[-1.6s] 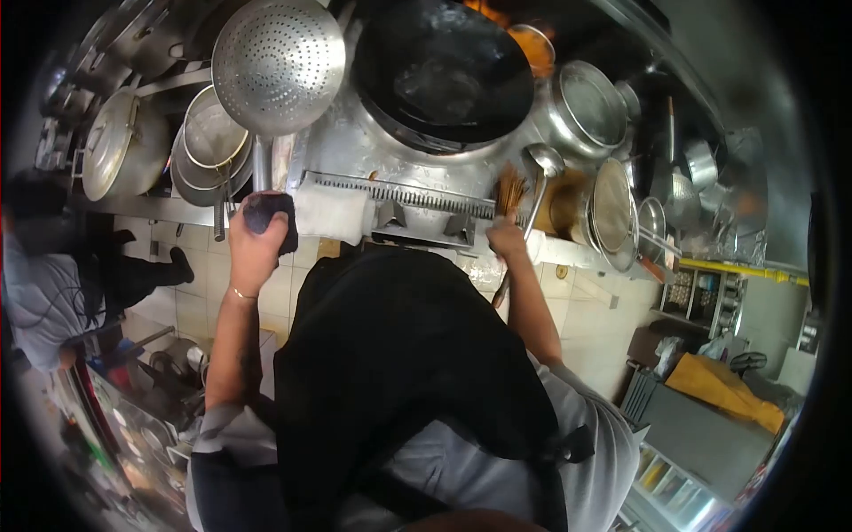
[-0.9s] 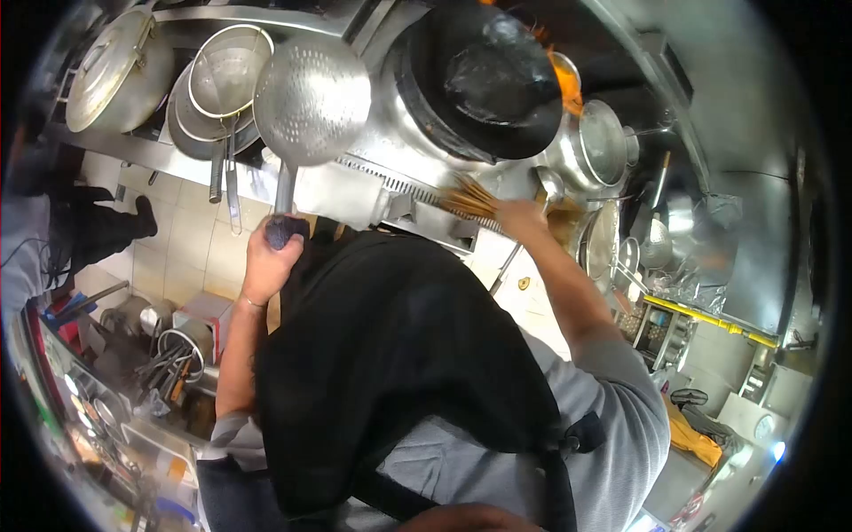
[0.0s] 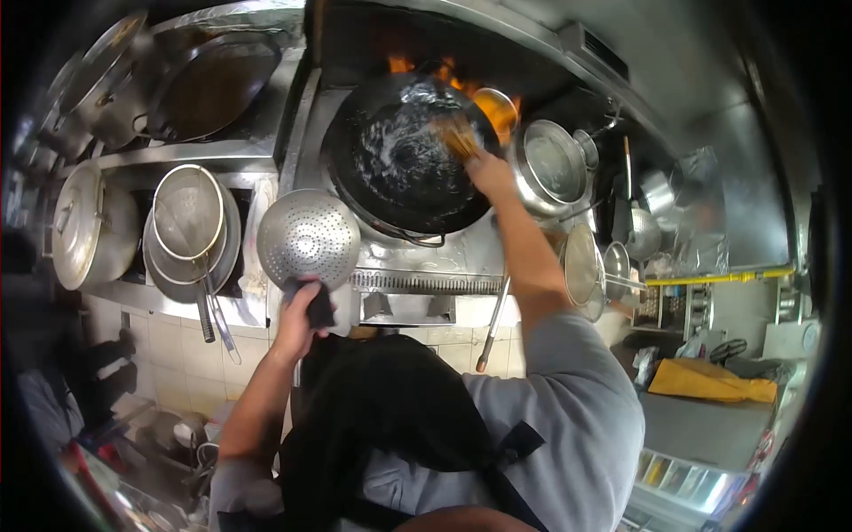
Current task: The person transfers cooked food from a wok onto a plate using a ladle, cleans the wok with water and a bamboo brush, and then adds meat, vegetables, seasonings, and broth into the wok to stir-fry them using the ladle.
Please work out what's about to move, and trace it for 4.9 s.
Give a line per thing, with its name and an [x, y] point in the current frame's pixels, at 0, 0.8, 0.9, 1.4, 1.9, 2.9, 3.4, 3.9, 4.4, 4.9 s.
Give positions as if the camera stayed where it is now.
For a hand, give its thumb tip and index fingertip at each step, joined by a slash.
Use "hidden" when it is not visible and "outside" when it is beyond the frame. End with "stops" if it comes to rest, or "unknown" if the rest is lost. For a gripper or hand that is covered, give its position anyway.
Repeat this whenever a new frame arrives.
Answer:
black wok: [410, 156] [418, 155] [416, 155] [412, 166] [450, 126] [435, 160] [418, 153] stops
bamboo wok brush: [462, 142] [475, 164] [456, 131] [508, 195] [514, 305] [493, 276] [485, 284] stops
long steel ladle: [502, 295] [502, 295] [502, 295] [502, 295] [502, 295] [502, 295] [509, 281] [519, 275] [381, 140] [265, 107]
small dark cloth: [314, 302] [411, 239] [407, 235] [382, 235] [419, 193] [390, 235] [405, 228] [336, 311] [327, 306] [325, 314]
left hand: [311, 280]/[321, 282] [421, 222]/[425, 232] [419, 226]/[424, 233] [403, 237]/[402, 242] [437, 203]/[423, 197] [410, 239]/[405, 241] [421, 218]/[420, 231] [349, 306]/[331, 295] [335, 311]/[307, 296] [264, 330]/[242, 308]
right hand: [464, 165]/[467, 160] [483, 180]/[482, 175] [467, 155]/[469, 154] [523, 240]/[523, 225] [526, 339]/[532, 321] [497, 302]/[511, 291] [485, 336]/[485, 340] [492, 327]/[496, 331] [409, 212]/[411, 166] [282, 140]/[284, 106]

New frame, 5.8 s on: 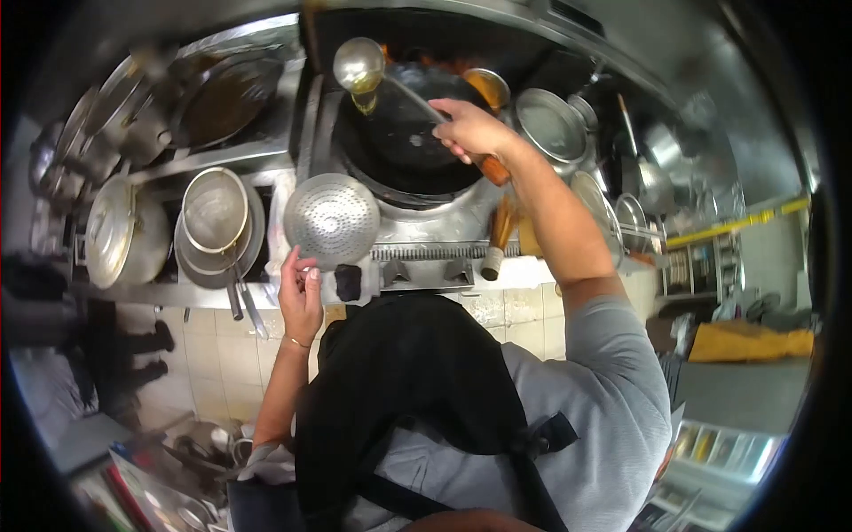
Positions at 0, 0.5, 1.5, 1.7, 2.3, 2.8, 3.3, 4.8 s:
long steel ladle: [415, 102] [534, 227] [527, 259] stops
handful of chopped red onion: hidden hidden [550, 523] [550, 523] [543, 523] outside [587, 317] hidden
left hand: [314, 268]/[299, 243] [445, 292]/[441, 290] [470, 362]/[471, 360] [464, 367]/[462, 362] [463, 410]/[461, 403] [425, 389]/[421, 383] [431, 367]/[435, 360] [479, 300]/[476, 296]
right hand: [435, 130]/[428, 101] [535, 275]/[544, 247] [562, 531]/outside [555, 524]/[558, 530] [546, 523]/[549, 523] outside [594, 311]/[590, 300] [305, 476]/[304, 475]

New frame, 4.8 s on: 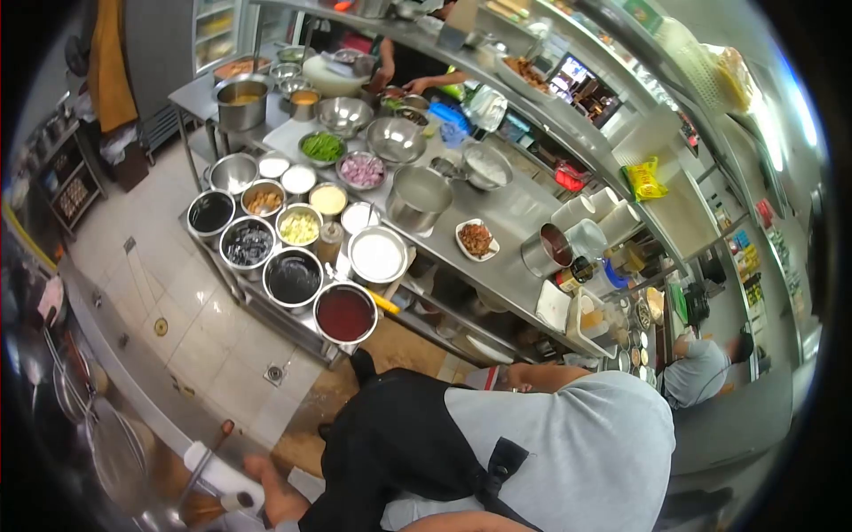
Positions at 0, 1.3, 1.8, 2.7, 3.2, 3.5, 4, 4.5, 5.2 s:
white plate of meat: [524, 77] [524, 77] [524, 77] [528, 79] [518, 76] [462, 102] [270, 528] outside outside
handful of browned meat pieces: [526, 72] [526, 72] [526, 72] [528, 74] [518, 72] [467, 97] outside hidden hidden
left hand: [253, 449]/[253, 452] [253, 451]/[255, 453] [251, 449]/[254, 451] [300, 384]/[280, 372] [405, 236]/[390, 214] [436, 171]/[417, 159] outside outside outside
right hand: [505, 382]/[504, 380] [492, 366]/[493, 365] [496, 365]/[493, 361] [566, 93]/[563, 95] [545, 86]/[537, 86] [514, 103]/[495, 89] [287, 511]/[228, 509] outside outside

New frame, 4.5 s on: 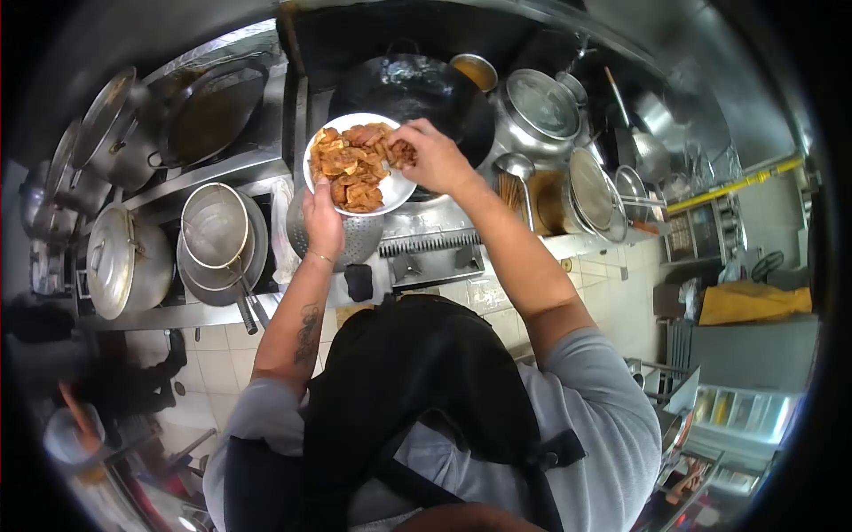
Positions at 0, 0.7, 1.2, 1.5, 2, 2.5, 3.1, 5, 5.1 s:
white plate of meat: [361, 165] [369, 170] [383, 168] [382, 172] [377, 183] [376, 197] [388, 224] hidden hidden
handful of browned meat pieces: [397, 153] [412, 129] stops
left hand: [321, 176]/[330, 167] [329, 177]/[332, 172] [345, 176]/[347, 171] [341, 183]/[345, 174] [336, 191]/[340, 182] [334, 204]/[341, 196] [341, 223]/[350, 217] [534, 447]/[545, 423] [523, 427]/[536, 402]
right hand: [406, 161]/[396, 137] [395, 136]/[373, 130] [384, 155]/[369, 135] [401, 120]/[381, 115] [391, 137]/[361, 149] [404, 114]/[379, 106] [405, 135]/[400, 124] outside outside

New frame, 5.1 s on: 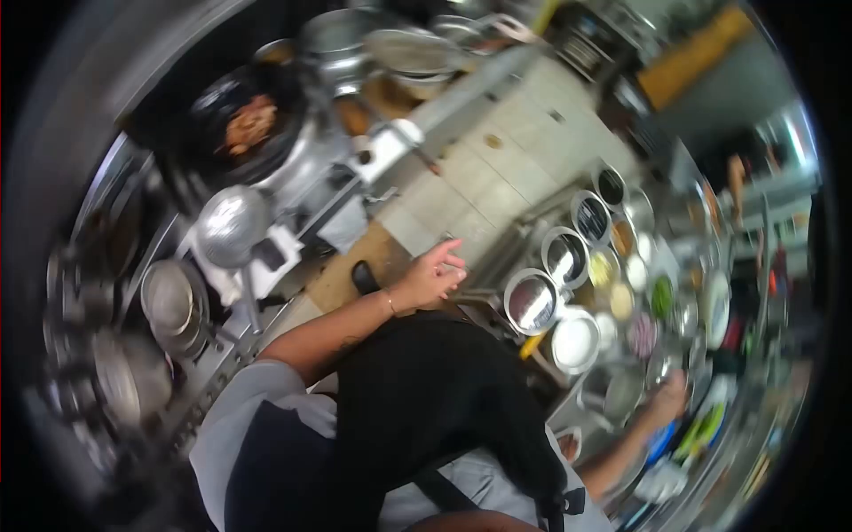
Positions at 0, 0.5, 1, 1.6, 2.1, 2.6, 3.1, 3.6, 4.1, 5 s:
long steel ladle: [389, 125] [368, 108] [265, 100] [250, 83] [262, 115] [262, 94] [385, 105] [612, 274] [602, 284] [621, 278]
small dark cloth: [269, 254] [266, 251] [270, 252] [258, 169] [260, 171] [257, 177] [277, 180] [399, 267] [390, 267] [397, 253]
left hand: [459, 270]/[460, 238] [260, 242]/[239, 244] [266, 235]/[251, 240] [237, 147]/[252, 151] [243, 151]/[247, 154] [249, 160]/[250, 163] [273, 155]/[289, 164] [414, 245]/[421, 265] [407, 247]/[413, 267] [414, 229]/[420, 254]
right hand: [666, 377]/[669, 368] [403, 152]/[411, 144] [311, 115]/[300, 99] [290, 97]/[273, 83] [343, 107]/[305, 91] [323, 122]/[312, 102] [408, 180]/[407, 172] [581, 319]/[603, 298] [575, 321]/[593, 302] [595, 309]/[608, 292]

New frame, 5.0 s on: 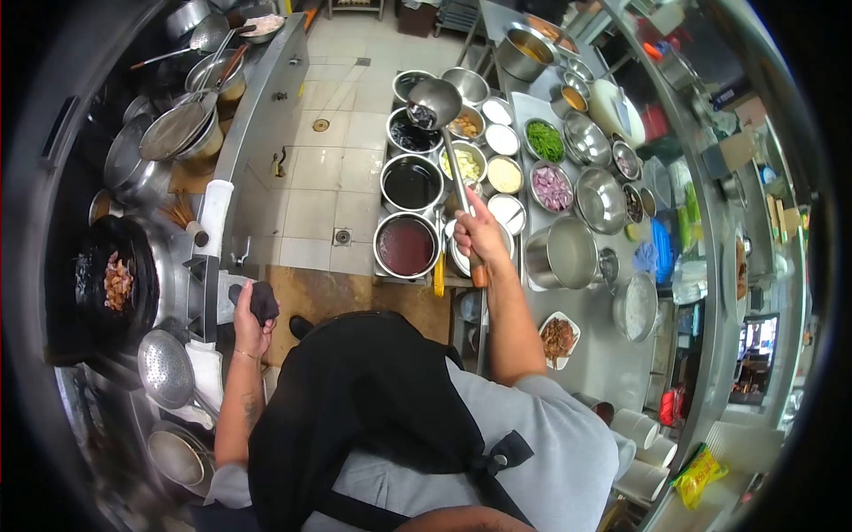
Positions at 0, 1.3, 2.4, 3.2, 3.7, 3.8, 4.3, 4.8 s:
long steel ladle: [454, 166] [117, 273] [439, 125] [191, 173] [128, 257] [161, 235] [433, 228] [435, 246]
small dark cloth: [258, 301] [171, 355] [252, 291] [204, 339] [191, 339] [198, 330] [252, 278] [263, 273]
left hand: [245, 278]/[266, 291] [155, 344]/[170, 342] [238, 267]/[258, 279] [188, 322]/[205, 327] [176, 323]/[195, 327] [186, 313]/[202, 319] [247, 253]/[261, 268] [259, 248]/[272, 266]
right hand: [457, 212]/[464, 184] [144, 279]/[121, 268] [439, 164]/[448, 143] [231, 216]/[223, 180] [156, 281]/[145, 254] [193, 268]/[181, 239] [441, 296]/[453, 258] [438, 308]/[448, 273]

